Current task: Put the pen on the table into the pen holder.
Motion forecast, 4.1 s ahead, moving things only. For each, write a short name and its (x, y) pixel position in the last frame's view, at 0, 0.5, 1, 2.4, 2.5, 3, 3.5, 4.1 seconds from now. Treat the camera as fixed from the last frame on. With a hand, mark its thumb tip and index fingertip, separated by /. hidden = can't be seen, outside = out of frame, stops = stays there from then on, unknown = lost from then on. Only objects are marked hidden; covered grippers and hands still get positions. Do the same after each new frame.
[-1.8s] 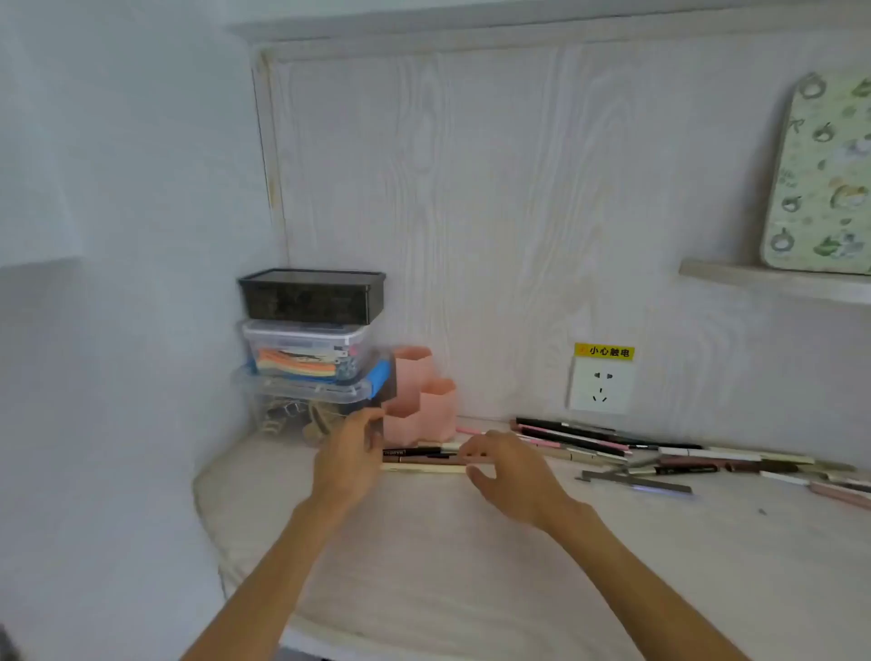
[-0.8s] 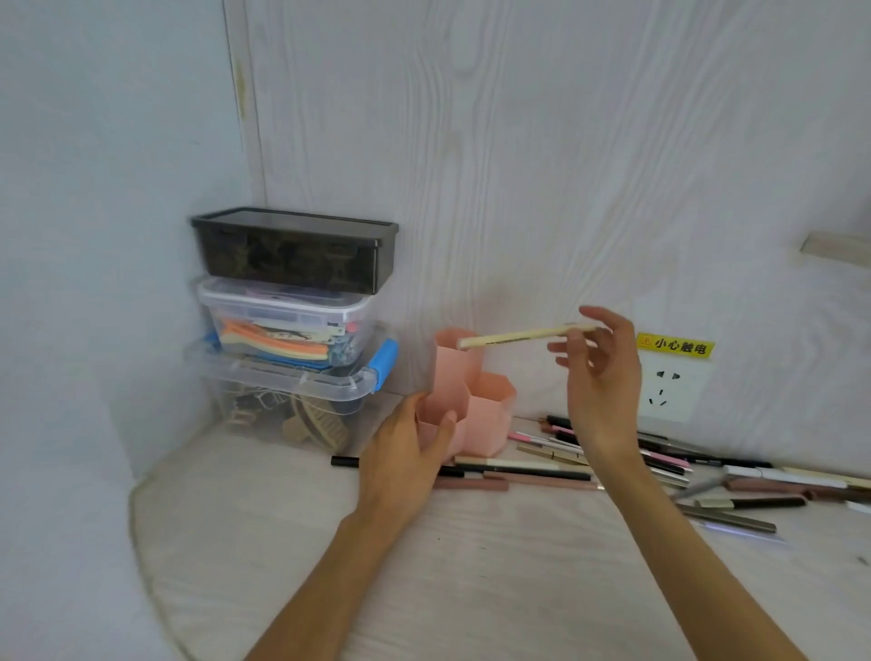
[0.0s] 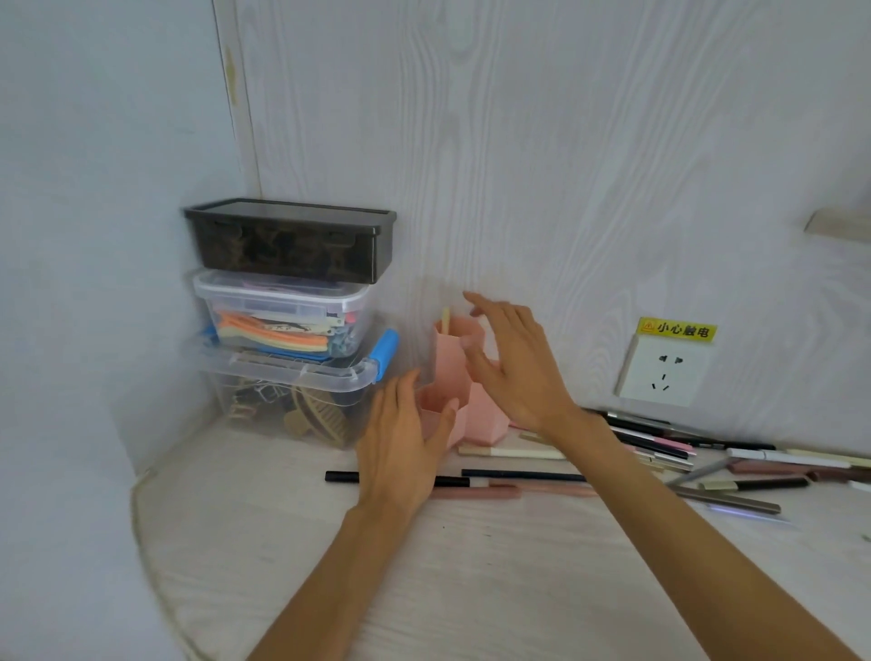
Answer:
black pen: (354, 477) (448, 484) (469, 460) (446, 328) stops
dusty rose pen: (474, 492) (474, 492) (474, 492) (518, 472) (517, 456) (540, 325) (506, 325) (476, 326)
left hand: (454, 399)/(416, 362) (389, 456)/(405, 437) (402, 467)/(396, 431) (459, 405)/(409, 360) (462, 402)/(424, 385) (439, 408)/(435, 394) (441, 402)/(435, 393) (487, 442)/(485, 440)
right hand: (467, 338)/(465, 299) (481, 490)/(463, 465) (536, 468)/(511, 452) (521, 467)/(513, 456) (526, 455)/(518, 441) (567, 337)/(555, 328) (467, 307)/(474, 321) (545, 421)/(542, 413)

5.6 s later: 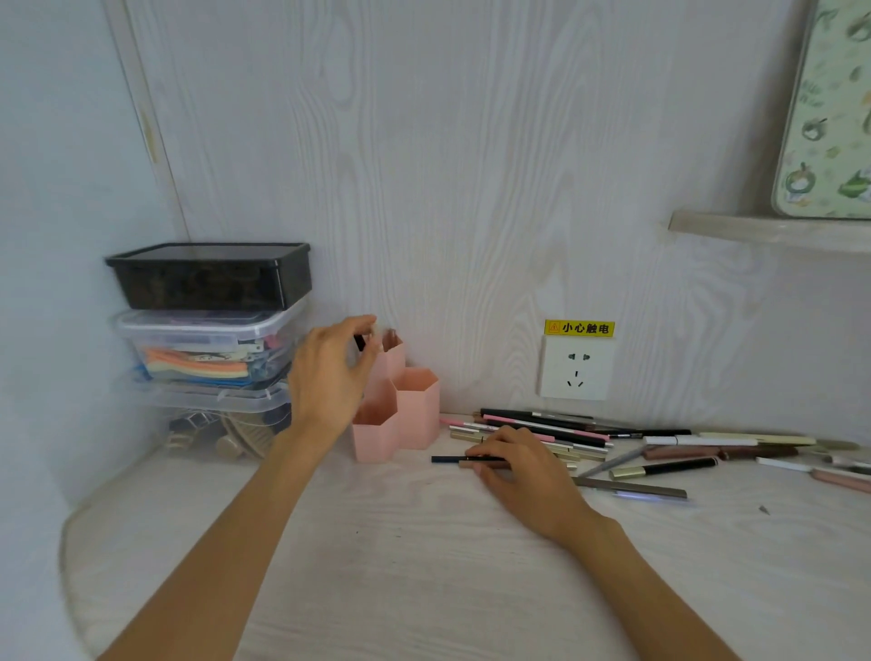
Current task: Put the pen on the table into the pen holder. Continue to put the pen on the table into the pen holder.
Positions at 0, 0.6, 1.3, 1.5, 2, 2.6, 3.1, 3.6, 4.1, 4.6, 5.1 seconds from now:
slim dark pencil: (476, 459) (475, 461) (481, 379) (459, 303) (394, 343) stops
thin lavender brush pen: (651, 499) (651, 499) (651, 499) (651, 499) (651, 499) (651, 499) (620, 599) (345, 382) (379, 315) hidden hidden
gray-brown square pencil: (631, 488) (631, 488) (631, 488) (631, 488) (631, 488) (631, 488) (677, 620) (453, 492) (445, 471) (430, 468) (433, 342)
left hand: (377, 338)/(370, 316) (382, 429)/(357, 396) (378, 428)/(345, 396) (378, 429)/(345, 396) (379, 433)/(337, 385) outside/(643, 626) (586, 632)/(573, 621) (307, 369)/(298, 363) (376, 311)/(367, 297) (382, 430)/(343, 397) (371, 429)/(350, 413)
right hand: (472, 461)/(463, 448) (473, 463)/(468, 446) (487, 385)/(481, 378) (479, 292)/(488, 289) (410, 341)/(407, 332) (631, 501)/(613, 497) (660, 570)/(641, 547) (470, 478)/(458, 466) (466, 471)/(456, 463) (446, 473)/(434, 455) (472, 324)/(502, 280)

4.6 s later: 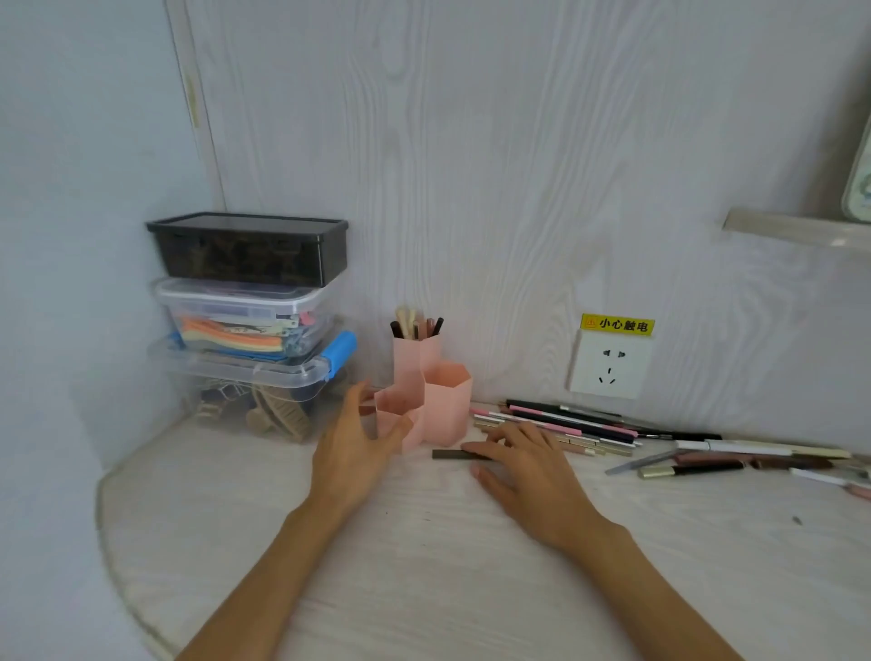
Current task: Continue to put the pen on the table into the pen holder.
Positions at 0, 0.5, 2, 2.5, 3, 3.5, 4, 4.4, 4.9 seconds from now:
pink hexagonal pen holder: (425, 395) (417, 400) (428, 401) (428, 401) (428, 401) (428, 401) (428, 401) (428, 401) (451, 401)
gray-brown square pencil: (470, 455) (493, 327) hidden hidden hidden hidden hidden hidden hidden
slim gold pen: hidden hidden hidden (559, 445) (557, 423) (438, 355) (400, 291) (427, 311) (442, 331)
slim champagne pen: hidden hidden hidden hidden (497, 445) (497, 445) (497, 445) (497, 445) (532, 429)
left hand: (412, 414)/(373, 379) (402, 412)/(381, 394) (539, 450)/(558, 433) (552, 441)/(555, 433) (545, 423)/(551, 411) (434, 357)/(436, 350) (413, 267)/(394, 273) (437, 326)/(401, 280) (447, 404)/(412, 377)
right hand: (476, 461)/(462, 442) (518, 312)/(552, 269) (579, 451)/(560, 434) (574, 452)/(566, 436) (575, 456)/(579, 412) (525, 448)/(510, 436) (525, 450)/(514, 438) (526, 449)/(515, 437) (545, 438)/(540, 426)

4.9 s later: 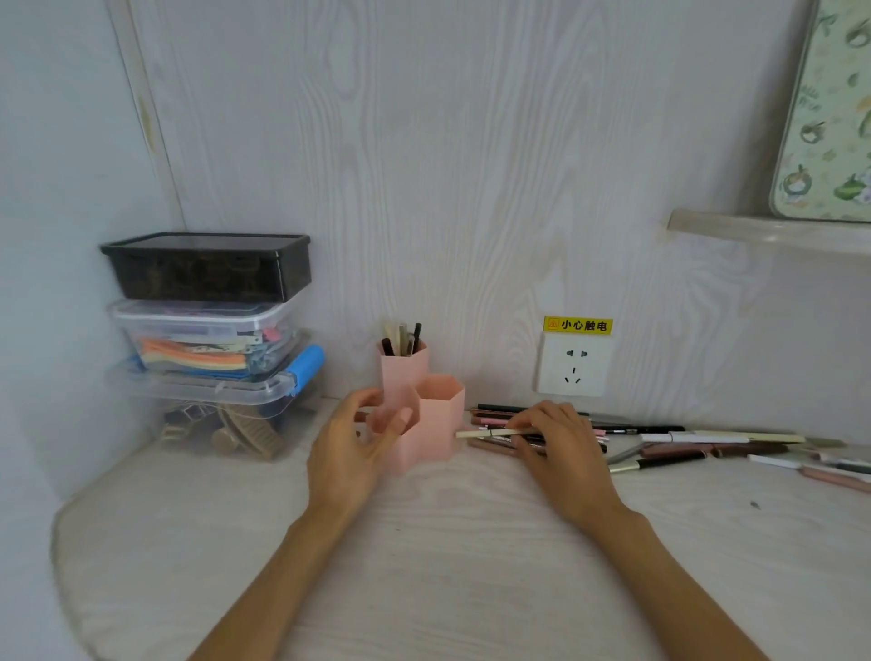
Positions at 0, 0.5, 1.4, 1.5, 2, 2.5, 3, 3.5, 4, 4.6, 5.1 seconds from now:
pink hexagonal pen holder: (418, 409) (411, 417) (412, 415) (410, 416) (411, 418) (402, 421) (403, 419) (415, 416) (411, 416) (405, 416) (414, 412)
slim champagne pen: (501, 432) (476, 294) (417, 335) (417, 335) (417, 335) (417, 335) (417, 335) (417, 335) (417, 335) hidden hidden
peach pink pencil: (495, 447) (495, 447) (495, 447) (493, 452) (479, 393) (364, 387) (357, 398) stops
gray pen with white ends: hidden hidden hidden hidden (498, 451) (498, 451) (498, 451) (503, 450) (509, 307) (430, 318) (415, 335)
left hand: (414, 412)/(380, 387) (412, 445)/(385, 405) (411, 443)/(387, 403) (417, 445)/(388, 402) (415, 448)/(390, 402) (407, 448)/(384, 409) (411, 449)/(388, 413) (415, 447)/(388, 408) (417, 446)/(390, 409) (415, 443)/(388, 408) (419, 433)/(335, 360)
right hand: (514, 440)/(508, 428) (480, 287)/(513, 256) (512, 435)/(517, 433) (517, 467)/(524, 456) (498, 397)/(496, 393) (374, 387)/(360, 370) (358, 327)/(346, 300) (509, 453)/(507, 446) (507, 305)/(526, 281) (416, 315)/(423, 264) (519, 361)/(506, 351)

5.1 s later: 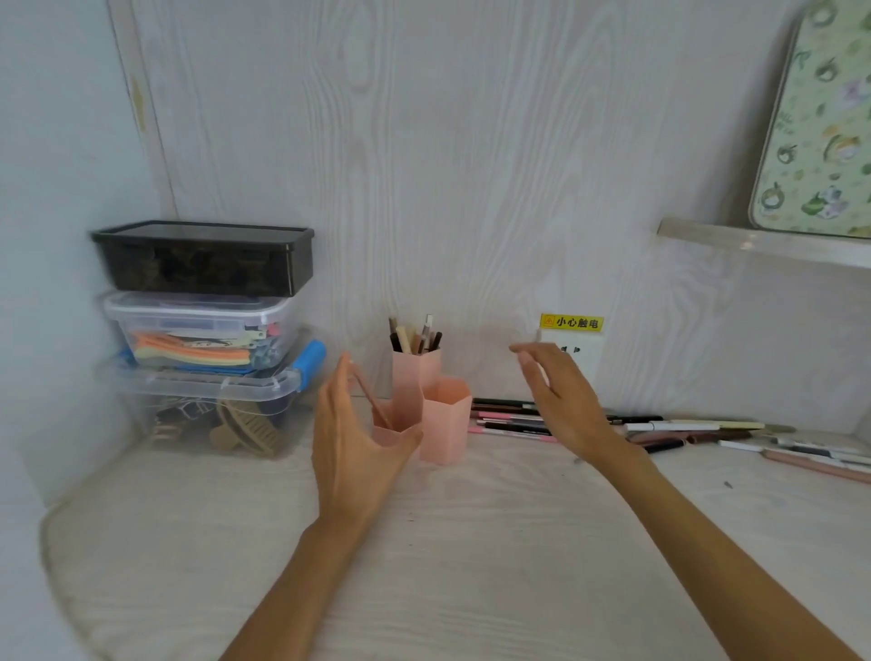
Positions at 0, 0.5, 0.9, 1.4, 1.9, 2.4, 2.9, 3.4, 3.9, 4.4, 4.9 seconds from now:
pink and silver pen: (514, 433) (514, 433) (513, 441) (503, 422) (393, 298) (419, 321) (427, 340) stops
pink and silver pen: hidden hidden hidden hidden (488, 422) (488, 422) (488, 422) (488, 422) (528, 422) (453, 293) (445, 295)
left hand: (428, 427)/(344, 355) (488, 453)/(507, 435) (478, 427)/(483, 416) (528, 400)/(520, 399) (396, 260)/(357, 229) (428, 329)/(417, 306) (395, 406)/(334, 374) (405, 452)/(373, 413) stops
right hand: (524, 356)/(509, 347) (559, 434)/(548, 417) (562, 428)/(554, 419) (553, 428)/(525, 419) (519, 429)/(511, 416) (508, 433)/(504, 423) (510, 426)/(501, 420) (504, 422)/(499, 422) (505, 423)/(502, 421) (473, 266)/(497, 235) (460, 270)/(480, 235)

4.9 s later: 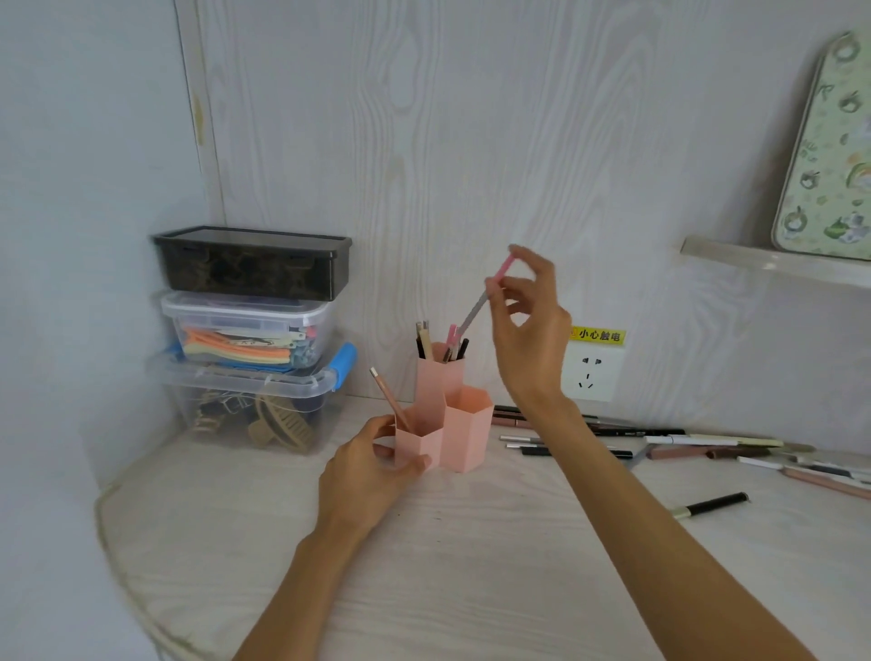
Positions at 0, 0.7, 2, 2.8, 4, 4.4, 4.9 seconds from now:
pink hexagonal pen holder: (444, 417) (467, 425) (457, 426) (458, 424) (443, 416) stops
pink and silver pen: (479, 304) (484, 345) stops
black pen with gold cap: (708, 506) (708, 506) (708, 506) (507, 358) (482, 401) stops
left hand: (433, 454)/(402, 414) (446, 462)/(417, 420) (442, 462)/(406, 418) (439, 457)/(410, 420) (567, 454)/(587, 440) (537, 428)/(543, 421) (545, 427)/(545, 422)
right hand: (495, 281)/(515, 249) (670, 482)/(623, 470) (507, 416)/(484, 383) (540, 360)/(538, 360) (600, 458)/(576, 437) (595, 458)/(583, 445) (595, 453)/(584, 449)

